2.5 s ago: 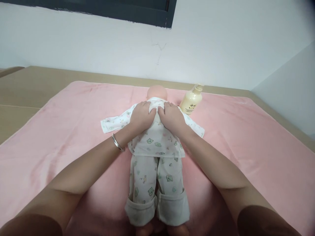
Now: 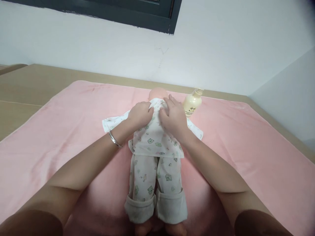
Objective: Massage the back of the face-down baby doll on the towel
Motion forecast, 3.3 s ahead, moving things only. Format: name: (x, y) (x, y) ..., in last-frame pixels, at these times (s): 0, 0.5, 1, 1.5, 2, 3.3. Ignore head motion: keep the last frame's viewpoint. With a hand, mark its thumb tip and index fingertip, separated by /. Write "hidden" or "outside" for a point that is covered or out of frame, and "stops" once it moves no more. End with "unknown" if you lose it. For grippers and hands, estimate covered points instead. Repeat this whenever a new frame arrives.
left hand: (151, 107)/(150, 113) (152, 108)/(154, 107) (151, 109)/(154, 108) (151, 109)/(153, 108) (177, 86)/(179, 89) (166, 100)/(172, 96)
right hand: (162, 109)/(161, 100) (161, 111)/(158, 105) (163, 107)/(161, 98) (157, 110)/(157, 103) (196, 87)/(197, 74) (188, 93)/(188, 87)

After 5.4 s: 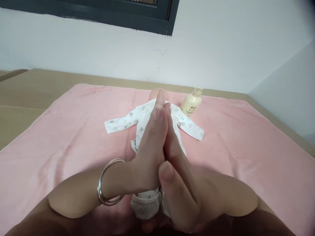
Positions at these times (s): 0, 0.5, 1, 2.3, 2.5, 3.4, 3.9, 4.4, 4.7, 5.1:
left hand: (162, 108)/(166, 93) (160, 124)/(182, 96) (167, 116)/(173, 94) (150, 111)/(152, 106) (151, 111)/(152, 106) (157, 114)/(156, 105) (159, 115)/(158, 107) (154, 111)/(153, 107) (153, 108)/(154, 109) (158, 116)/(156, 108)

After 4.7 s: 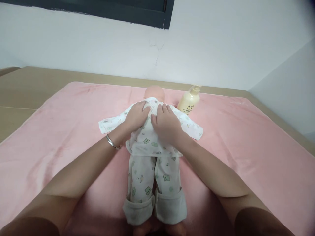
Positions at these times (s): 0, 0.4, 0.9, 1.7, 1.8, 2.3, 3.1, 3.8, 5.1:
left hand: (149, 107)/(150, 108) (154, 115)/(152, 107) (153, 115)/(153, 109) (152, 115)/(149, 106) (152, 116)/(151, 108) (150, 117)/(150, 110) (151, 115)/(152, 115) (152, 110)/(150, 104) (150, 110)/(152, 111)
right hand: (154, 114)/(160, 105) (160, 106)/(160, 107) (160, 107)/(160, 106) (160, 108)/(160, 105) (159, 109)/(160, 104) (159, 109)/(161, 103) (155, 113)/(160, 104) (155, 109)/(160, 101) (156, 110)/(159, 110)

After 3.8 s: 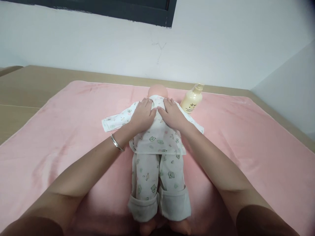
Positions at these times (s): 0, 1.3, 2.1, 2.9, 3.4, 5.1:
left hand: (154, 108)/(153, 102) (153, 108)/(154, 109) (152, 109)/(153, 109) (149, 107)/(147, 116) (147, 104)/(147, 105) (187, 68)/(188, 77)
right hand: (158, 107)/(163, 100) (159, 109)/(161, 108) (160, 106)/(162, 105) (158, 107)/(158, 97) (153, 112)/(152, 104) unknown

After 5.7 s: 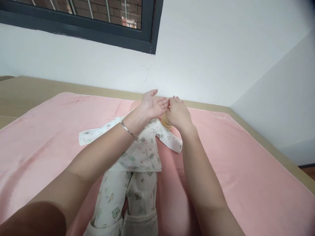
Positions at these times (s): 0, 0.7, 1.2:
left hand: (159, 90)/(167, 97) (103, 97)/(122, 95) (76, 92)/(108, 84)
right hand: (170, 109)/(169, 100) (163, 114)/(170, 101) (163, 113)/(171, 99)

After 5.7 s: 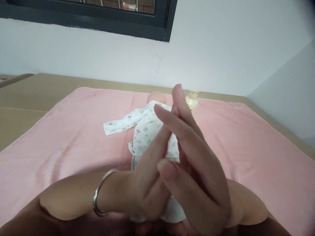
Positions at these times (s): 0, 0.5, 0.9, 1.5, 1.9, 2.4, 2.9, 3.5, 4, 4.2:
left hand: (167, 144)/(164, 103) (145, 114)/(149, 109) (147, 114)/(149, 109) (147, 115)/(149, 108) (147, 114)/(150, 108) (146, 115)/(148, 111) (148, 115)/(151, 107) (154, 119)/(153, 111) (154, 119)/(154, 111) (150, 114)/(155, 113)
right hand: (145, 169)/(137, 112) (151, 121)/(146, 113) (153, 120)/(156, 110) (153, 119)/(153, 110) (155, 114)/(157, 106) (158, 111)/(158, 104) (158, 111)/(159, 105) (160, 111)/(161, 105) (159, 112)/(161, 106) (158, 116)/(159, 107)

